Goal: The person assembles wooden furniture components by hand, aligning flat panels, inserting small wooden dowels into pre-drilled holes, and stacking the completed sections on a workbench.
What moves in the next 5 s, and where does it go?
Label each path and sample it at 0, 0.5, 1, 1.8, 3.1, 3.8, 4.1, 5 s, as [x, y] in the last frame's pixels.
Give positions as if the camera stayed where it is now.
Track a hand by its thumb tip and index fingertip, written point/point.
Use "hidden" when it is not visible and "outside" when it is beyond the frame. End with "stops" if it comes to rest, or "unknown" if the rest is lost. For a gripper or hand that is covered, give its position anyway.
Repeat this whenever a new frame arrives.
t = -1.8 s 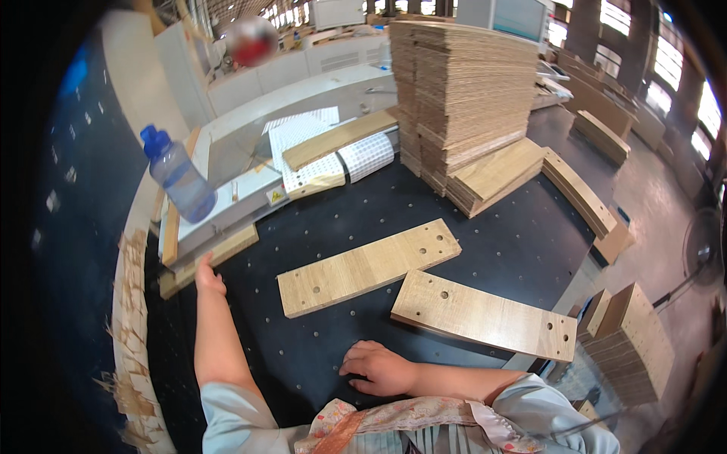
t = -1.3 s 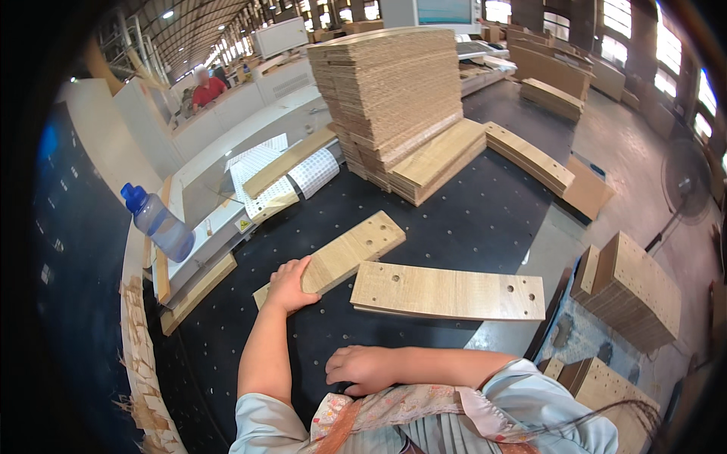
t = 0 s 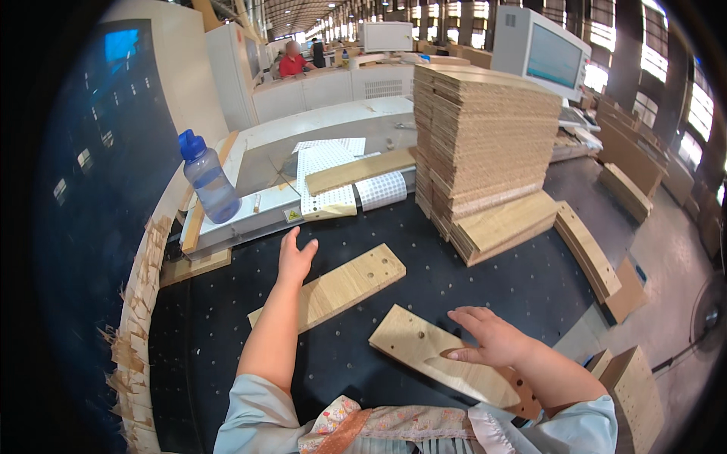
left hand: [312, 243]/[295, 229] [312, 222]/[313, 220] [328, 224]/[329, 219] [323, 219]/[327, 211] stops
right hand: [452, 359]/[451, 315] [426, 330]/[417, 294] [331, 218]/[327, 213] [326, 217]/[325, 212] [325, 213]/[318, 208] stops

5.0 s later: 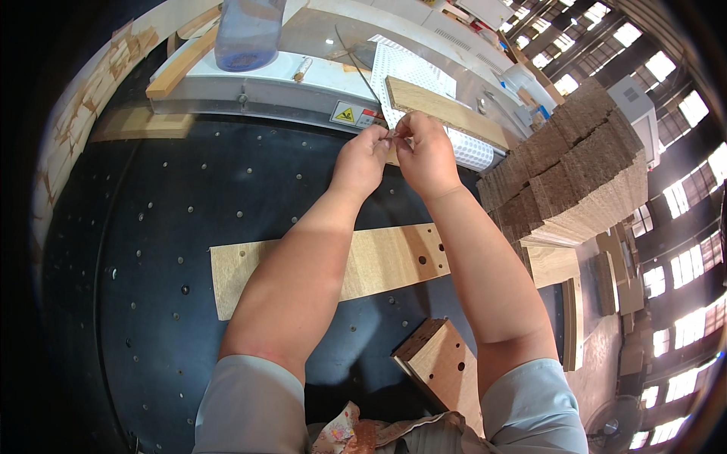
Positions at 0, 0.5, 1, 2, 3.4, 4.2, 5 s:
stack of drilled wooden panels: [444, 370] [444, 370] [444, 370] [435, 367] [430, 373] hidden [422, 373]
white sheet of round stickers: [398, 96] [402, 96] [403, 124] stops
small white ring sticker: hidden hidden hidden [493, 438] [491, 425] [493, 437] [463, 419]
left hand: [387, 140]/[386, 136] [392, 142]/[390, 138] [350, 130]/[338, 119] [445, 412]/[503, 393] [451, 418]/[506, 398] unknown
right hand: [400, 139]/[402, 132] [410, 145]/[416, 136] [559, 374]/[571, 372] [490, 439]/[497, 435] [486, 432]/[492, 422] [491, 438]/[493, 435] [492, 428]/[499, 421]

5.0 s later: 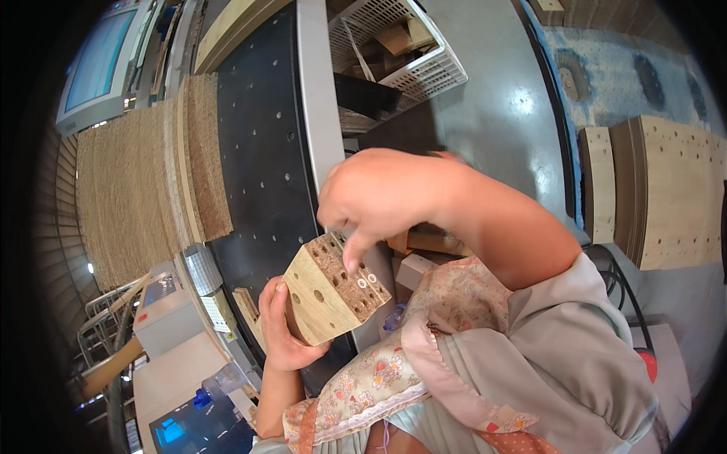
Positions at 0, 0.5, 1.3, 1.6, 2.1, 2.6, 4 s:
stack of drilled wooden panels: [332, 292] [340, 267] [340, 267] [340, 267] [340, 267] [340, 267] [328, 274]
left hand: [332, 333]/[284, 283] [299, 345]/[241, 316] [239, 311]/[237, 310] [231, 312]/[228, 308] [228, 311]/[225, 307] [228, 310]/[225, 306] [315, 335]/[275, 297]
right hand: [359, 266]/[366, 224] [234, 374]/[224, 358] [222, 291]/[214, 287] [216, 294]/[206, 294] [221, 310]/[219, 314] [221, 312]/[219, 315] [368, 285]/[359, 280]

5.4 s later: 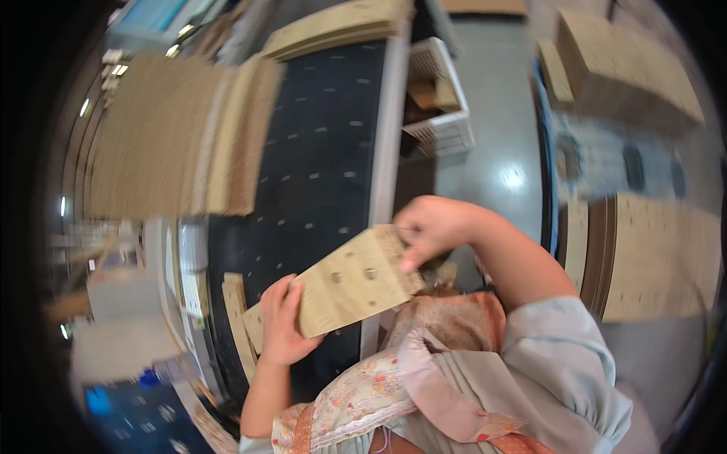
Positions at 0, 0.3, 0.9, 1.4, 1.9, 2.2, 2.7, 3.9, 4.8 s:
stack of drilled wooden panels: [346, 284] [357, 273] stops
left hand: [326, 329]/[305, 280] [295, 309]/[249, 269] [212, 291]/[206, 294] stops
right hand: [407, 272]/[430, 242] [376, 221]/[398, 191] [213, 265]/[203, 259] [205, 263]/[198, 263] stops

